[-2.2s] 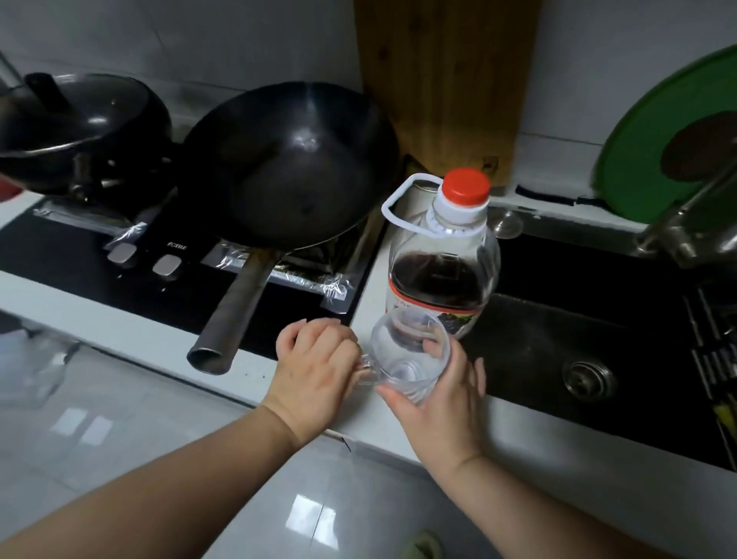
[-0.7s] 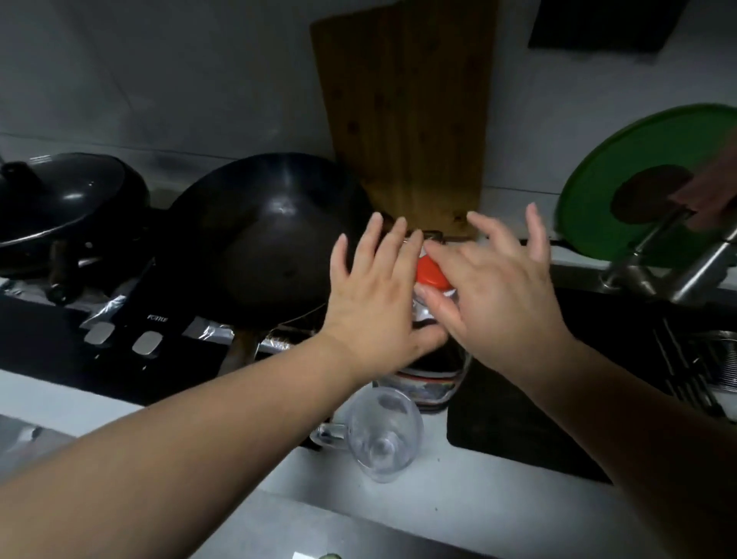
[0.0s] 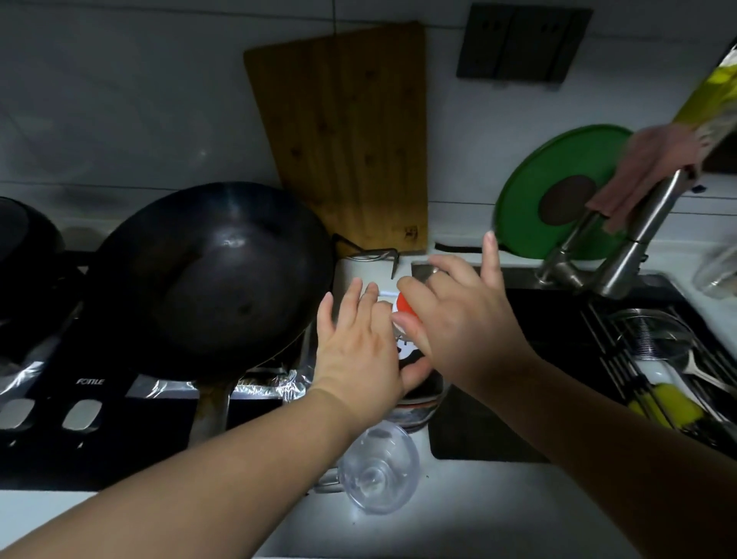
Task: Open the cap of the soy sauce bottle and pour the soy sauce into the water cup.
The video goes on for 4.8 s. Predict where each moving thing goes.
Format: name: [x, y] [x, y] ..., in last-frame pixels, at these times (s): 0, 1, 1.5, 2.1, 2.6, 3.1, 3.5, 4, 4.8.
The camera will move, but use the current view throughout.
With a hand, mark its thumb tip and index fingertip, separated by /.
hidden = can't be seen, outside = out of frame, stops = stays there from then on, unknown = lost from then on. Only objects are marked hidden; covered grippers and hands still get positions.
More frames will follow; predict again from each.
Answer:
large plastic soy sauce bottle: [408, 375] [408, 375] [408, 375] [408, 375] [408, 371] [418, 366] [434, 375] [526, 368] [562, 418]
red bottle cap: [409, 303] [464, 448] [413, 466] stops
left hand: [434, 354]/[385, 293] [434, 352]/[375, 295] [431, 349]/[374, 303] [398, 388]/[358, 303] [441, 365]/[427, 299] [466, 310]/[413, 278] [475, 321]/[443, 299] [638, 343]/[606, 311] [591, 379]/[493, 337]
right hand: [400, 304]/[417, 296] [454, 472]/[466, 448] [418, 495]/[409, 459] [427, 388]/[459, 316] [404, 387]/[433, 310] [404, 389]/[446, 309] [414, 408]/[468, 321] [543, 353]/[511, 331] [605, 385]/[585, 340]

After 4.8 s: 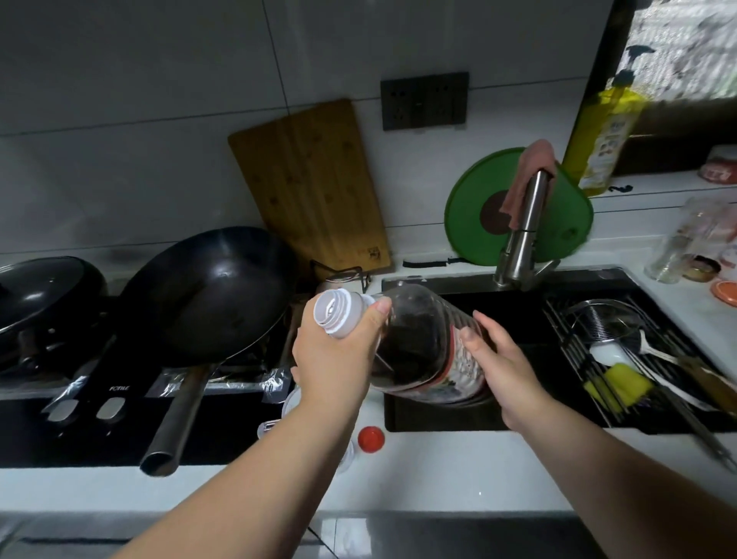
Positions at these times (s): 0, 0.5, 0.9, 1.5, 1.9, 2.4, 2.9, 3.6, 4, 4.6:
large plastic soy sauce bottle: [420, 348] [405, 388] [414, 387] [454, 390] [462, 395] [462, 394] [456, 393] [449, 385] stops
left hand: [391, 297]/[349, 287] [383, 343]/[307, 335] [381, 344]/[297, 350] [422, 350]/[326, 376] [429, 350]/[334, 377] [418, 351]/[345, 380] [410, 351]/[350, 381] [400, 351]/[342, 386] [401, 353]/[344, 391] [403, 356]/[349, 392]
right hand: [461, 326]/[470, 305] [451, 378]/[480, 331] [445, 379]/[477, 322] [483, 380]/[498, 319] [493, 380]/[505, 322] [482, 375]/[501, 325] [472, 376]/[497, 323] [458, 370]/[492, 315] stops

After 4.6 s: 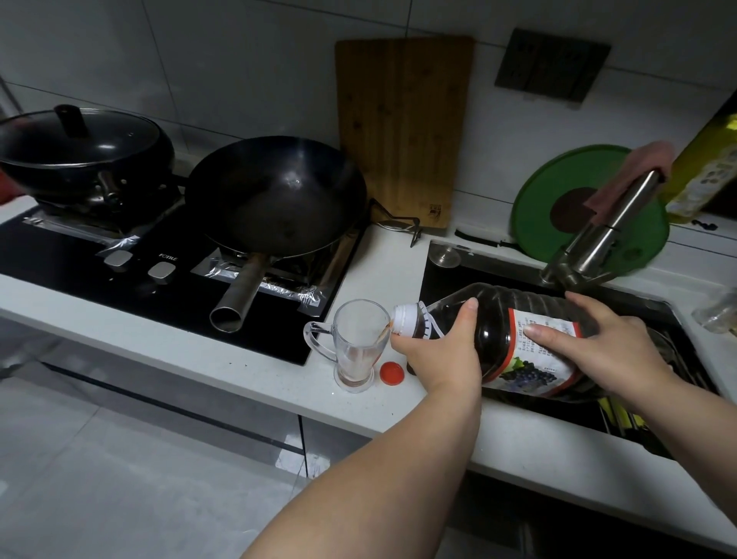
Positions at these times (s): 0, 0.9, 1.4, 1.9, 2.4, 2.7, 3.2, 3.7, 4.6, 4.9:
large plastic soy sauce bottle: [507, 340] [504, 334] [506, 335] [507, 334] [506, 331] [504, 330] [502, 329] [501, 329] [505, 324] [507, 324]
right hand: [527, 324]/[562, 290] [524, 321]/[562, 283] [527, 322]/[565, 283] [528, 323]/[569, 281] [525, 321]/[568, 276] [523, 318]/[567, 274] [522, 316]/[567, 274] [523, 316]/[568, 274] [534, 310]/[573, 270] [534, 314]/[575, 270]

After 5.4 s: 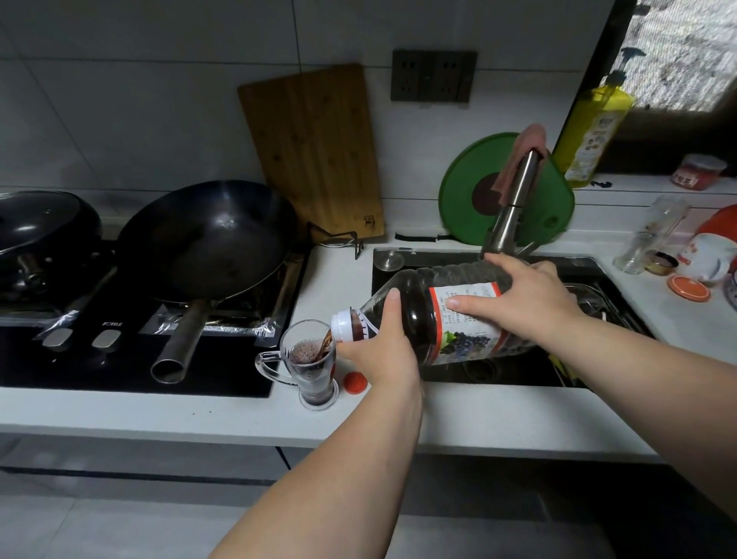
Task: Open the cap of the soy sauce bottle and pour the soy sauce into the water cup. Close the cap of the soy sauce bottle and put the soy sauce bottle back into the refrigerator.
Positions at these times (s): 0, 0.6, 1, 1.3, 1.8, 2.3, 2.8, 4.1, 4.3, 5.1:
large plastic soy sauce bottle: [433, 312] [440, 318] [392, 287] [343, 272] [326, 283] stops
red bottle cap: [355, 382] [355, 382] [355, 382] [355, 382] [355, 382] [355, 382] [354, 382] [425, 399] [429, 400] [316, 214]
left hand: [395, 292]/[345, 332] [413, 234]/[388, 252] [390, 191]/[364, 196] [354, 193]/[331, 196] [343, 223]/[317, 220] [344, 244]/[305, 212] [343, 252]/[311, 224] [340, 252]/[307, 227] [341, 253]/[308, 228] [333, 257]/[310, 225]
right hand: [447, 297]/[482, 252] [469, 305]/[482, 301] [412, 295]/[426, 284] [371, 270]/[374, 276] [362, 274]/[342, 288] [338, 357]/[354, 325] [338, 380]/[351, 363] [407, 402]/[415, 371] [417, 399]/[416, 372] [307, 212]/[307, 209]

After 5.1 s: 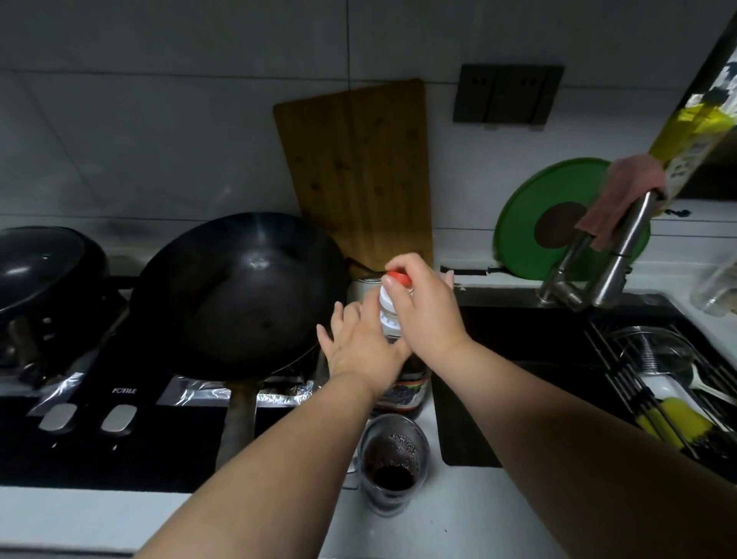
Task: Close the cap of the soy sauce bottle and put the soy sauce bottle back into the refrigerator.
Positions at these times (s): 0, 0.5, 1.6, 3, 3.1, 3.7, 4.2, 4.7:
red bottle cap: [397, 279] [391, 281] [394, 285] [396, 285] [398, 285] [401, 281] [394, 288] [400, 299]
left hand: [410, 327]/[377, 283] [412, 322]/[375, 281] [418, 325]/[378, 289] [416, 336]/[378, 283] [417, 356]/[375, 276] [452, 292]/[402, 244] [432, 342]/[392, 254] [436, 347]/[409, 291]
right hand: [385, 276]/[384, 272] [393, 296]/[379, 269] [374, 285]/[387, 263] [388, 305]/[398, 266] [389, 331]/[409, 269] [371, 343]/[410, 273] [377, 379]/[411, 282] [383, 376]/[407, 296]

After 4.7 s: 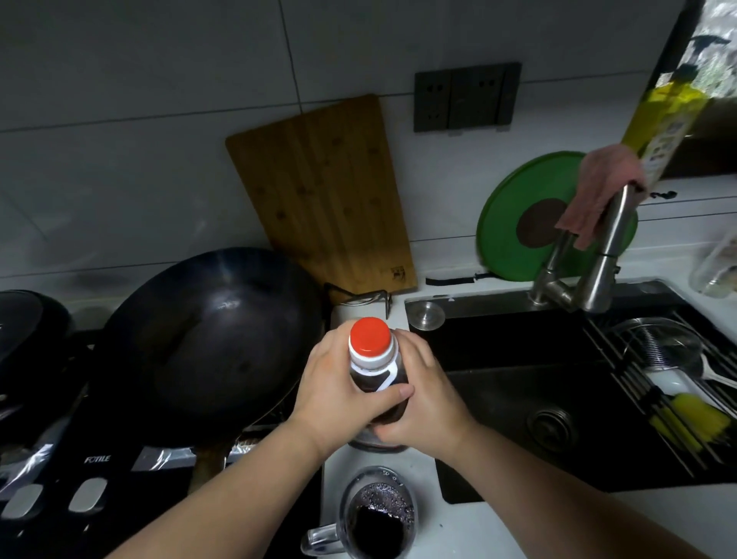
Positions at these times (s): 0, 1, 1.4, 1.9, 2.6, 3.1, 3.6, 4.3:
large plastic soy sauce bottle: [373, 395] outside hidden hidden hidden hidden hidden hidden
red bottle cap: [370, 337] outside hidden hidden hidden hidden hidden hidden
left hand: [413, 388]/[378, 326] outside unknown
right hand: [359, 426]/[378, 330] outside unknown

